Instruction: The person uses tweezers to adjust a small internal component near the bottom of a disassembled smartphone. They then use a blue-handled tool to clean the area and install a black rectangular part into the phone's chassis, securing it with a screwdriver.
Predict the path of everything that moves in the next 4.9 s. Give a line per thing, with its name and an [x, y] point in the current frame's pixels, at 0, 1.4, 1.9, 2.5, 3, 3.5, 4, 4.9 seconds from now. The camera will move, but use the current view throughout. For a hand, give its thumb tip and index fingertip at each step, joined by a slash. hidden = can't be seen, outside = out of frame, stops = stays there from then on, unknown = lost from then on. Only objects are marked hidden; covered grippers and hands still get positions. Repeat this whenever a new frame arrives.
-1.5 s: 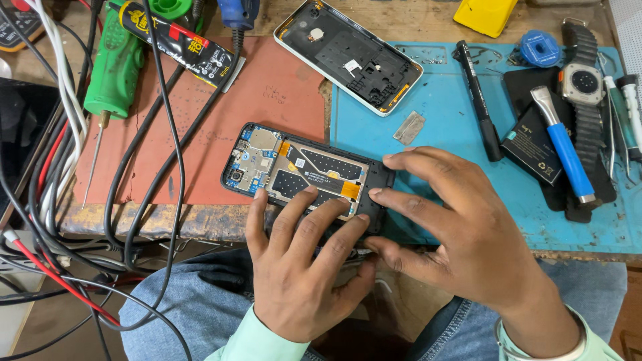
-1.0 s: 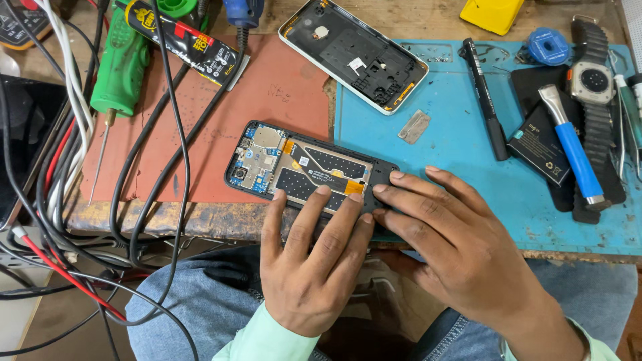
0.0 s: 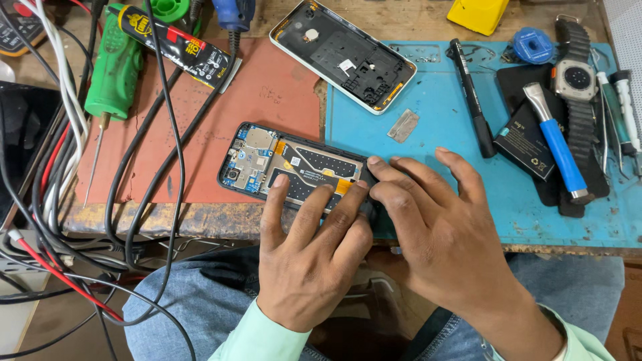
disassembled smartphone: [303, 174] [302, 176] [303, 177] [306, 180] [315, 184] stops
green precision screwdriver: [612, 108] [612, 108] [612, 108] [612, 108] [612, 108] [612, 108] [612, 108] [636, 100]
metal tweezers: [614, 135] [614, 135] [614, 135] [614, 135] [614, 135] [614, 135] [616, 123] [620, 103]
left hand: [361, 231]/[355, 228] [350, 239]/[350, 231] [345, 243]/[351, 226] [382, 269]/[367, 227] [384, 271]/[378, 229] [392, 271]/[381, 224] [393, 273]/[382, 225] [392, 272]/[381, 229]
right hand: [384, 225]/[380, 189] [374, 251]/[375, 202] [385, 261]/[374, 204] [367, 280]/[393, 203] [369, 268]/[400, 192] [588, 143]/[589, 128] [611, 141]/[618, 125] [627, 142]/[636, 126]

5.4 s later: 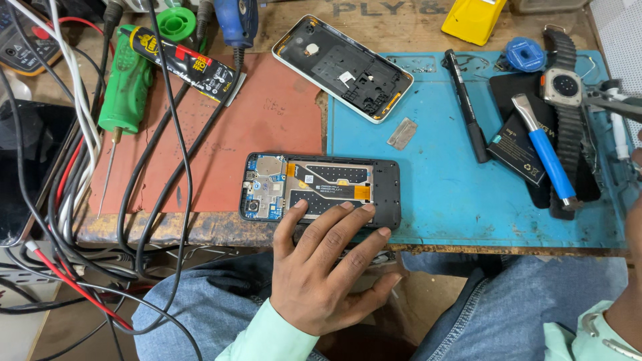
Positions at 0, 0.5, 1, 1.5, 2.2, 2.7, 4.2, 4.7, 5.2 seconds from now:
green precision screwdriver: [605, 111] [575, 123] [521, 145] [454, 81] [412, 99] [470, 106] [444, 137] [442, 148] [438, 152]
metal tweezers: [605, 135] [600, 176] stops

